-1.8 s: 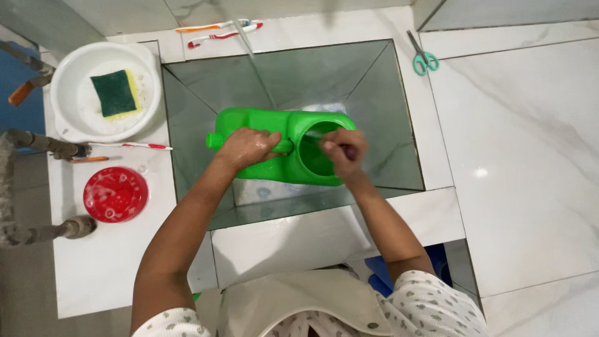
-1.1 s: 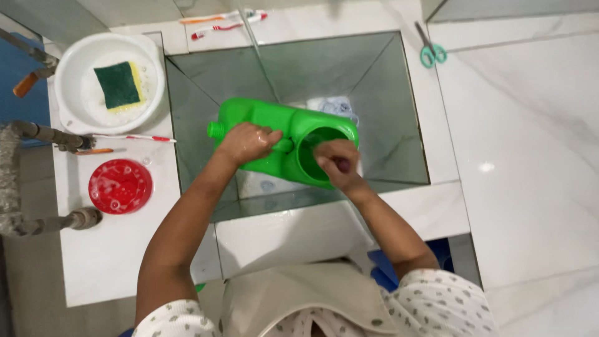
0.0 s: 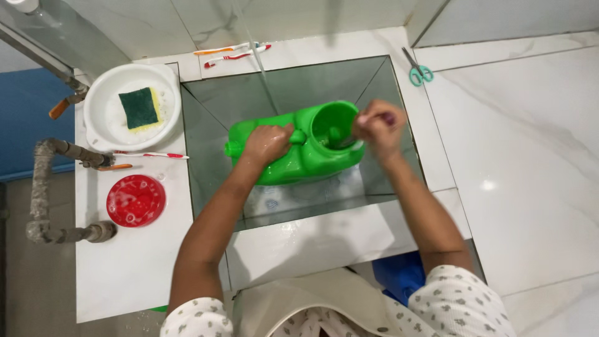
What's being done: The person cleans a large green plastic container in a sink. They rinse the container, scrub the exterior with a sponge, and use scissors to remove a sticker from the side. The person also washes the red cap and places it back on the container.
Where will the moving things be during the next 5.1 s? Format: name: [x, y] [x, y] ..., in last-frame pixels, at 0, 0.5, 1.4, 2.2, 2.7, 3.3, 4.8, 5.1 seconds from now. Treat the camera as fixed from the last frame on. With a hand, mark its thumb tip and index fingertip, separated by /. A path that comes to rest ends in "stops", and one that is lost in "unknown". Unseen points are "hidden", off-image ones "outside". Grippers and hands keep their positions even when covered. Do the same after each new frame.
large green plastic container: [296, 146] [317, 145] [289, 145] [282, 145] [289, 130] [301, 129] [291, 141] [283, 133]
long-handled bottle brush: [354, 138] [386, 153] [422, 170] stops
left hand: [287, 144]/[285, 135] [312, 116]/[313, 116] [268, 127]/[263, 128] [251, 136]/[241, 133] [280, 102]/[265, 89] [299, 98]/[294, 79] [281, 115]/[269, 100] [266, 97]/[261, 105]

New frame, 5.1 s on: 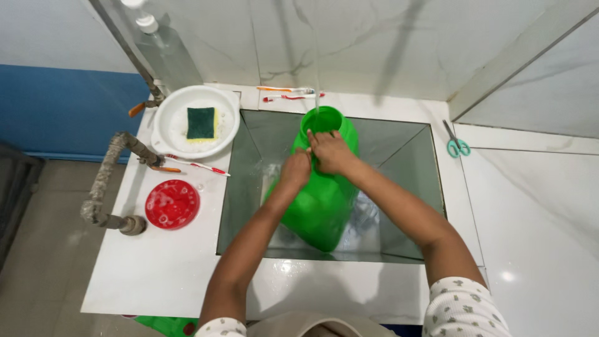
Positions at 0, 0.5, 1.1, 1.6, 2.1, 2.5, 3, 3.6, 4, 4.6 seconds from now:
large green plastic container: [318, 185] [298, 148] [250, 129] [242, 157] [333, 167] [370, 144] [347, 164] [323, 191] [318, 194] [336, 190]
left hand: [310, 151]/[303, 156] [251, 195]/[262, 198] [169, 225]/[192, 217] [164, 246]/[181, 237] [245, 179]/[231, 146] [440, 147]/[437, 95] [316, 133]/[295, 113] [306, 184]/[296, 181] [295, 181]/[288, 176] [339, 160]/[332, 143]
right hand: [318, 159]/[312, 133] [291, 107]/[294, 74] [282, 25]/[299, 11] [278, 50]/[293, 34] [383, 150]/[386, 137] [395, 149]/[401, 139] [424, 149]/[432, 141] [316, 131]/[314, 131] [325, 117]/[321, 122] [325, 115]/[322, 121]

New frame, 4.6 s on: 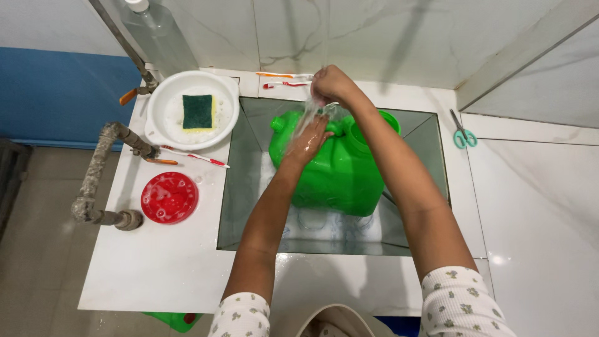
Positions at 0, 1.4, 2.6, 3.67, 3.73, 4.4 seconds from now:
large green plastic container: [329, 167] [307, 163] [335, 185] [259, 146] [240, 138] [263, 121]
left hand: [332, 135]/[325, 118] [285, 148]/[272, 155] [285, 166]/[290, 165] [170, 235]/[198, 225] [154, 237]/[185, 225] [176, 234]/[199, 218]
right hand: [317, 87]/[314, 93] [321, 76]/[324, 82] [315, 154]/[315, 127] [277, 20]/[298, 9] [277, 8]/outside unknown

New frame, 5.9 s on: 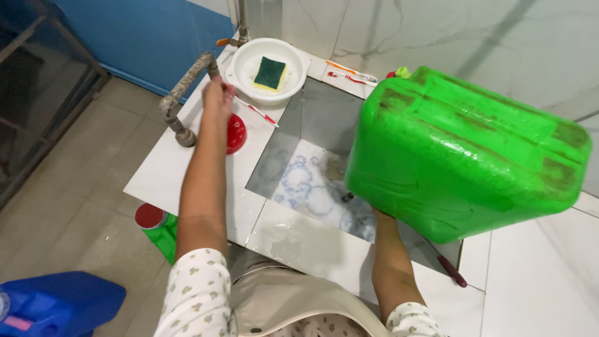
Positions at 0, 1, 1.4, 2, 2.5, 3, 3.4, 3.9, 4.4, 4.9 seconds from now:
large green plastic container: [459, 154] [426, 153] [434, 153] [423, 146] [430, 140] [448, 162] [439, 166] [380, 181] [393, 205] [393, 205]
large red lid: [232, 134] [232, 134] [232, 134] [232, 134] [232, 134] [232, 134] [232, 134] [225, 115] [282, 85] [367, 117]
orange valve lever: [223, 95] [224, 90] [226, 84] [225, 82] [232, 101] stops
left hand: [221, 75]/[223, 77] [224, 68]/[228, 68] [229, 71]/[231, 69] [234, 85]/[222, 72] [260, 103]/[258, 100] [306, 134]/[312, 135] [283, 139]/[283, 130] [248, 139]/[228, 102] [269, 98]/[273, 85] [346, 112]/[348, 120]
right hand: [375, 169]/[372, 168] [370, 170]/[368, 170] [368, 171]/[366, 170] [367, 167]/[366, 167] [373, 164]/[372, 165] [399, 170]/[397, 170] [469, 187]/[469, 187] [412, 185]/[421, 184] [420, 186]/[421, 174] [390, 83]/[383, 88]

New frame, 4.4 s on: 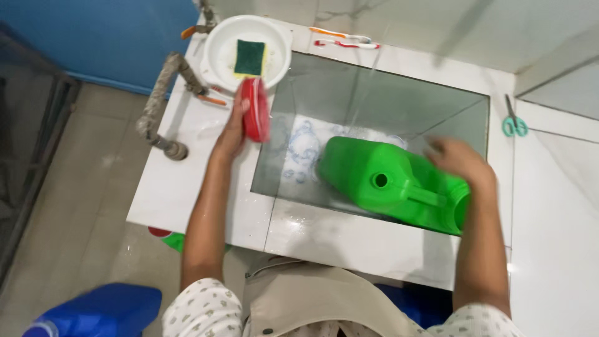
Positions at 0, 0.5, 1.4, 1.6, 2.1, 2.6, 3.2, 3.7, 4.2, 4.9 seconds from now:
large red lid: [256, 110] [362, 95] [380, 58] [376, 64] [373, 84] [377, 64] [398, 54] [394, 54] [364, 93] [385, 45]
left hand: [249, 104]/[251, 85] [337, 88]/[341, 96] [351, 109]/[362, 100] [345, 122]/[354, 115] [345, 77]/[350, 77] [353, 100]/[360, 92] [342, 96]/[352, 80] [335, 102]/[347, 90] [353, 92]/[354, 95] [351, 94]/[360, 87]
right hand: [430, 158]/[429, 143] [378, 50]/[372, 58] [375, 46]/[369, 53] [373, 49]/[368, 55] [373, 47]/[367, 53] [374, 49]/[368, 56] [370, 106]/[364, 99] [366, 106]/[357, 98] [368, 57]/[364, 64] [369, 96]/[366, 83]

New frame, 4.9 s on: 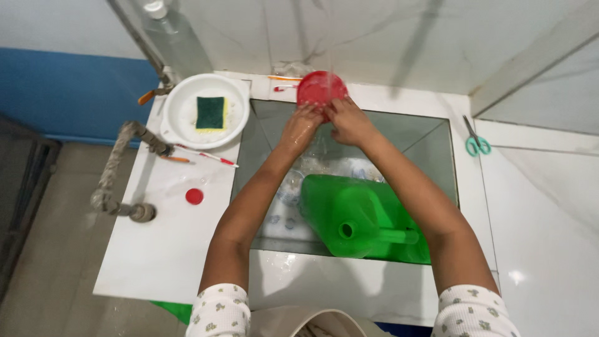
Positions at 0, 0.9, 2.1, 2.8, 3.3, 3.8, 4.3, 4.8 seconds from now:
large green plastic container: [373, 219] [373, 219] [373, 219] [373, 219] [373, 219] [373, 219] [356, 202] [353, 184]
large red lid: [322, 95] [329, 101] [396, 147] [354, 166] [348, 166] [346, 164] [422, 186] [400, 166]
small red cap: [194, 197] hidden [320, 145] [305, 224] [301, 225] [301, 223] [297, 205] [301, 186]
left hand: [315, 124]/[322, 117] [222, 170]/[219, 165] [325, 129]/[327, 133] [307, 216]/[296, 226] [303, 227]/[299, 209] [300, 231]/[299, 216] [344, 206]/[349, 194] [348, 187]/[348, 176]
right hand: [332, 126]/[327, 113] [336, 129]/[321, 121] [424, 149]/[414, 143] [380, 172]/[378, 163] [373, 170]/[372, 161] [371, 169]/[370, 159] [452, 174]/[443, 162] [379, 185]/[380, 148]

